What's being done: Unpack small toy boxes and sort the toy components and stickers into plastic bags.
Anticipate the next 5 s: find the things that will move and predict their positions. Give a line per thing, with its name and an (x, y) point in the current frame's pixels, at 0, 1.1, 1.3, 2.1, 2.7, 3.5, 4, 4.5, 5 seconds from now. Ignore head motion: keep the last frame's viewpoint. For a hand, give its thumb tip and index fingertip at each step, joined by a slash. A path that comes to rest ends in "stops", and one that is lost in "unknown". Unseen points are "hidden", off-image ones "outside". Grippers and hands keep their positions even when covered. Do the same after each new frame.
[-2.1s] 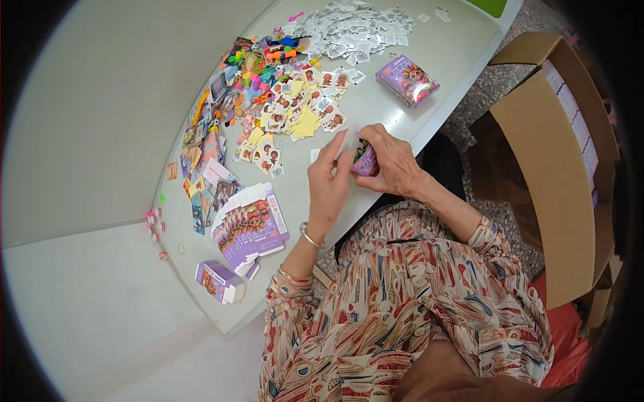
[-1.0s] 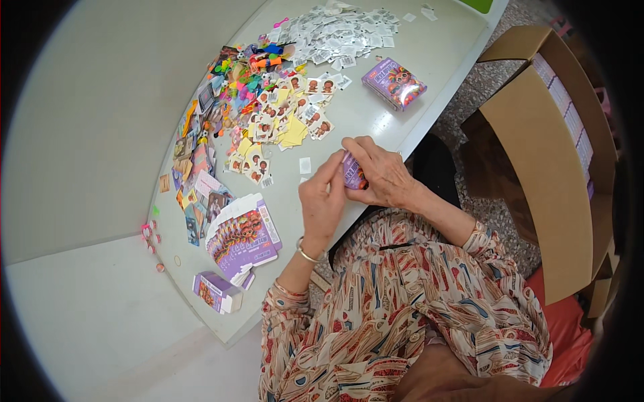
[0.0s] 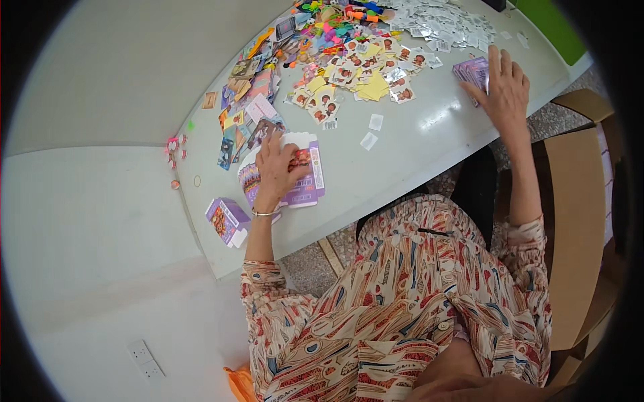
purple toy box: (473, 73) (495, 87) stops
purple toy box: (304, 171) (415, 146) (419, 152) (420, 152) (418, 154) (429, 160) (425, 158) (428, 164) (437, 148)
left hand: (308, 170)/(295, 148) (391, 142)/(392, 121) (397, 149)/(400, 124) (393, 139)/(393, 117) (388, 134)/(387, 122) (403, 150)/(407, 135) (406, 141)/(409, 127) (412, 156)/(417, 139) (401, 131)/(405, 120)
right hand: (464, 83)/(491, 50) (403, 168)/(412, 135) (407, 177)/(416, 138) (396, 171)/(408, 130) (398, 181)/(407, 137) (418, 185)/(428, 148) (420, 186)/(429, 148) (420, 191)/(428, 153) (444, 195)/(447, 109)

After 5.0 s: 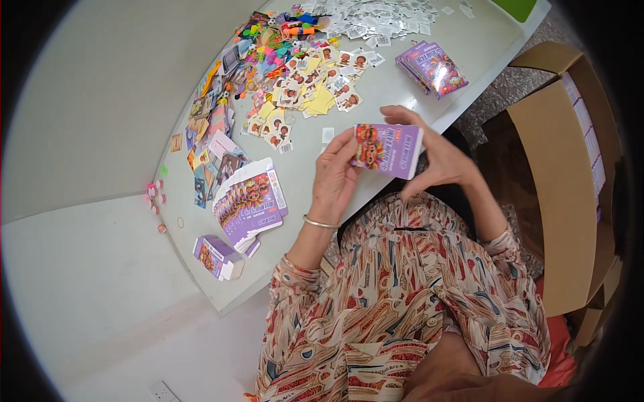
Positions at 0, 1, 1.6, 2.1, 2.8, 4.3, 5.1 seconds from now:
purple toy box: (386, 150) (410, 142) (410, 154) (386, 144) (365, 142) stops
small white sachet: (328, 135) (328, 135) (328, 135) (328, 135) (325, 151) hidden hidden
cartoon sticker with yellow backing: hidden hidden hidden hidden (318, 102) (292, 106) (332, 124)
left hand: (350, 140)/(354, 128) (361, 139)/(368, 131) (369, 143)/(375, 134) (318, 135)/(317, 124) (321, 156)/(322, 150) (285, 105)/(285, 101) (342, 142)/(348, 125)
right hand: (405, 194)/(390, 107) (406, 174)/(394, 118) (400, 189)/(394, 130) (381, 168)/(382, 125) (368, 164)/(373, 122) (360, 162)/(373, 123) (360, 163)/(370, 122)

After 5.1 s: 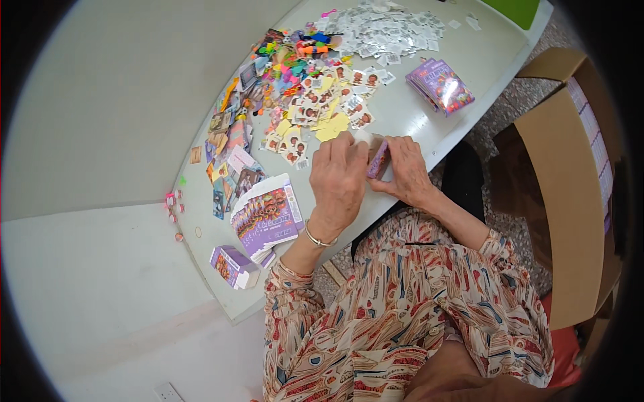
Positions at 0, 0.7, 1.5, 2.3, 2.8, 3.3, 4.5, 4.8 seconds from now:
cartoon sticker with yellow backing: (348, 141) (381, 158) (379, 159) hidden hidden hidden hidden hidden
pink and purple plastic toys: hidden hidden (286, 64) (353, 142) (369, 145) (380, 148) (385, 153) hidden
picture card: hidden hidden hidden hidden hidden (238, 189) (369, 164) (378, 156)
left hand: (357, 159)/(362, 144) (296, 73)/(288, 75) (293, 75)/(283, 69) (340, 147)/(348, 134) (371, 157)/(378, 140) (340, 163)/(341, 145) (361, 182)/(364, 168) (367, 168)/(368, 153)

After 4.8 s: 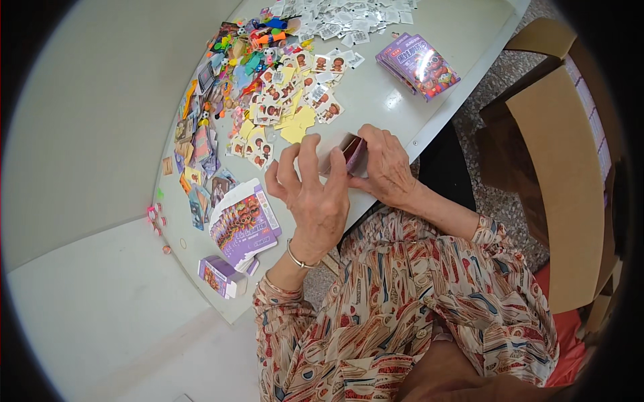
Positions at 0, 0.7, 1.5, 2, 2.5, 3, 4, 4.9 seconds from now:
purple toy box: (352, 154) (340, 154) (348, 152) (351, 155) (358, 150) (373, 148) (409, 41) (409, 41)
purple toy box: (252, 219) (252, 219) (252, 219) (252, 219) (252, 219) (252, 219) (252, 219) (283, 171)
left hand: (336, 171)/(334, 155) (317, 162)/(313, 152) (328, 150)/(325, 135) (334, 159)/(332, 137) (341, 162)/(334, 142) (350, 152)/(346, 132) (297, 168)/(269, 144) (275, 162)/(264, 167)
right hand: (351, 177)/(359, 131) (351, 174)/(345, 124) (349, 171)/(348, 122) (349, 173)/(350, 122) (361, 175)/(361, 123) (369, 176)/(391, 116) (404, 68)/(460, 36) (290, 207)/(294, 144)

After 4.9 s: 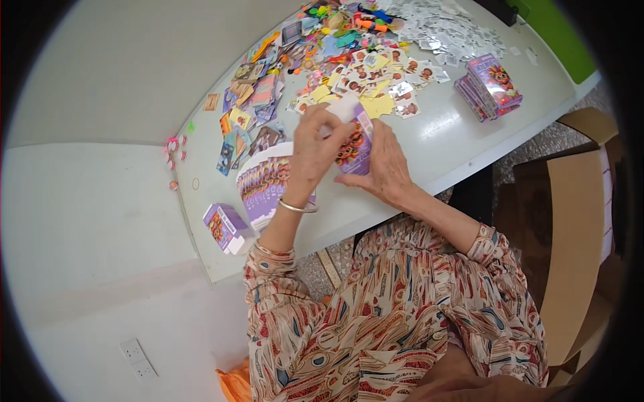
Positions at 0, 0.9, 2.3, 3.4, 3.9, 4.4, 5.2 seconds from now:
purple toy box: (352, 141) (398, 158) (408, 166) (403, 134) (400, 133) (399, 130) (435, 119)
dark picture card with white figures: (267, 139) (267, 139) (267, 139) (270, 137) (283, 117) (381, 96) hidden
left hand: (348, 130)/(335, 130) (383, 157)/(383, 122) (381, 158)/(388, 141) (268, 134)/(260, 130) (280, 107)/(274, 106) (351, 93)/(344, 84) (326, 142)/(319, 125)
right hand: (339, 179)/(370, 122) (397, 179)/(397, 155) (406, 185)/(408, 159) (397, 157)/(415, 106) (394, 157)/(413, 106) (394, 153)/(416, 111) (428, 140)/(453, 99)

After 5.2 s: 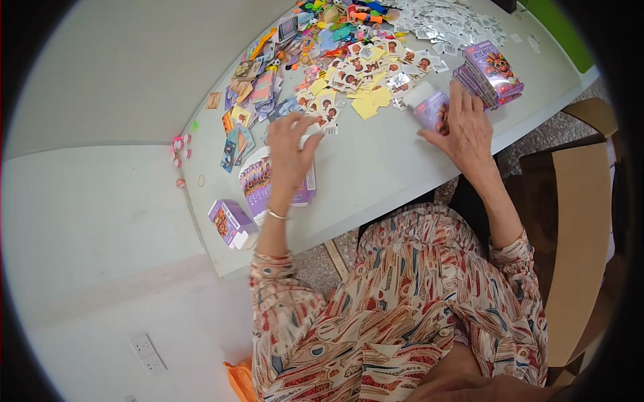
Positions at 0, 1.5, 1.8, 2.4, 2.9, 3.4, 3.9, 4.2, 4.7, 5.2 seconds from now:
purple toy box: (293, 179) (389, 151) (396, 161) (403, 164) (406, 163) (410, 167) (390, 148) (407, 147) (389, 143) (390, 138)
blue-gray picture card: hidden (287, 114) (287, 114) (287, 114) (287, 114) (287, 114) (287, 114) (288, 110) (289, 105) (359, 102)
left hand: (323, 138)/(316, 121) (364, 146)/(361, 127) (371, 160)/(372, 130) (387, 172)/(389, 141) (374, 144)/(379, 133) (381, 161)/(387, 143) (365, 137)/(373, 130) (310, 120)/(306, 113) (291, 117)/(284, 95) (331, 109)/(313, 95)
right hand: (426, 132)/(450, 90) (378, 170)/(385, 140) (387, 179)/(387, 151) (392, 185)/(389, 156) (395, 184)/(400, 155) (396, 186)/(403, 158) (409, 204)/(414, 112) (394, 169)/(412, 123) (389, 166)/(404, 120) (384, 160)/(405, 116)

